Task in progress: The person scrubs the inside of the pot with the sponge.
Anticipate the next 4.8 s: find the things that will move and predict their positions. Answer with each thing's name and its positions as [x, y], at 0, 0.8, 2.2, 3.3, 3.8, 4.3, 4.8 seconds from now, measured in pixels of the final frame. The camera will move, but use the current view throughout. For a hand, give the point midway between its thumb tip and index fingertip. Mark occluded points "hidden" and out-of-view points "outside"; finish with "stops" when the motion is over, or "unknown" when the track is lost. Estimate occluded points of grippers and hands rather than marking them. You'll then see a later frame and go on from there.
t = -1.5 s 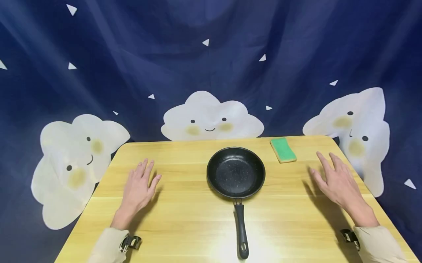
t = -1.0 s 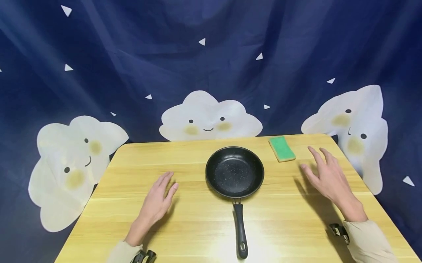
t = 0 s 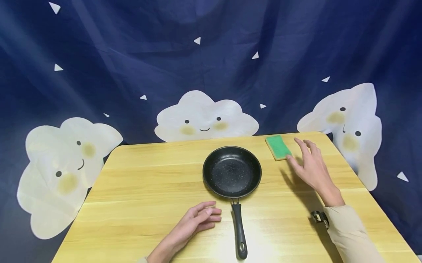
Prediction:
left hand: [212, 206] [235, 216] [240, 218] stops
right hand: [292, 147] [284, 142] [274, 142] [271, 145] stops

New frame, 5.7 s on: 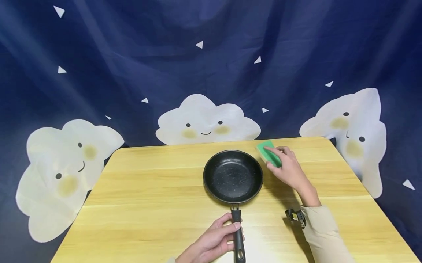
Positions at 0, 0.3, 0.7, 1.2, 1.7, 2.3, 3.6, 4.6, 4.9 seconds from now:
green and yellow sponge: [270, 153] [262, 157] [251, 166] [244, 175] [243, 179] [239, 186] [223, 191] [218, 187] [217, 185]
right hand: [268, 155] [260, 159] [249, 169] [243, 179] [242, 183] [238, 190] [223, 193] [216, 189] [215, 188]

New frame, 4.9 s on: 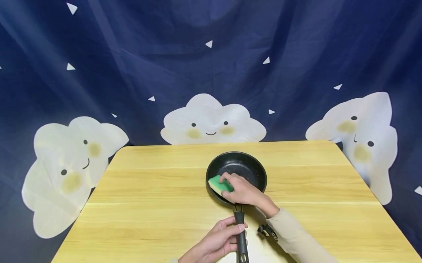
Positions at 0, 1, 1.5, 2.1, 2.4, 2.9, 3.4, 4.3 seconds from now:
green and yellow sponge: [222, 186] [220, 182] [222, 177] [224, 174] [225, 173] [228, 168] [231, 167] [241, 166]
right hand: [220, 189] [216, 179] [217, 174] [219, 171] [221, 172] [226, 171] [230, 170] [241, 169]

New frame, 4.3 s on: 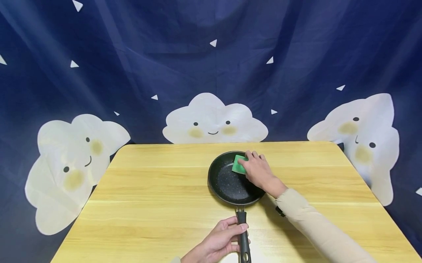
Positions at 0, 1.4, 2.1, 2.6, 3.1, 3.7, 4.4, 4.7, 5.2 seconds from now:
green and yellow sponge: [243, 166] [246, 175] [246, 179] [245, 184] [242, 187] [240, 191] [236, 193] [233, 193] [229, 192]
right hand: [242, 168] [246, 179] [246, 184] [244, 188] [242, 191] [239, 194] [233, 195] [230, 194] [226, 193]

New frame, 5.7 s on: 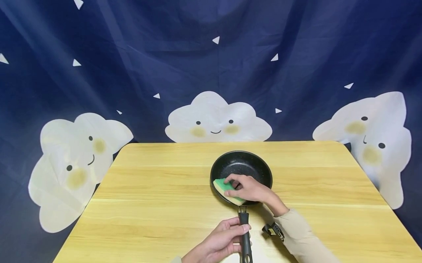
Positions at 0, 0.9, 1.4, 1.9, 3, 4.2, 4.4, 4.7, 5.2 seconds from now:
green and yellow sponge: [228, 191] [223, 185] [221, 181] [220, 176] [225, 170] [235, 162] [237, 162] [240, 163] [242, 168]
right hand: [224, 190] [217, 182] [217, 177] [216, 171] [221, 165] [234, 164] [236, 164] [239, 165] [241, 169]

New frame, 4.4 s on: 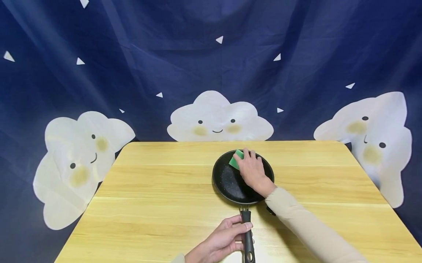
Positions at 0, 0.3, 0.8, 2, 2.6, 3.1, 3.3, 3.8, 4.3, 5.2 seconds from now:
green and yellow sponge: [239, 161] [242, 162] [244, 166] [246, 174] [245, 178] [242, 182] [242, 183] [239, 186] [238, 187] [230, 188]
right hand: [238, 163] [241, 164] [243, 168] [244, 179] [243, 182] [241, 186] [239, 187] [236, 189] [235, 189] [225, 186]

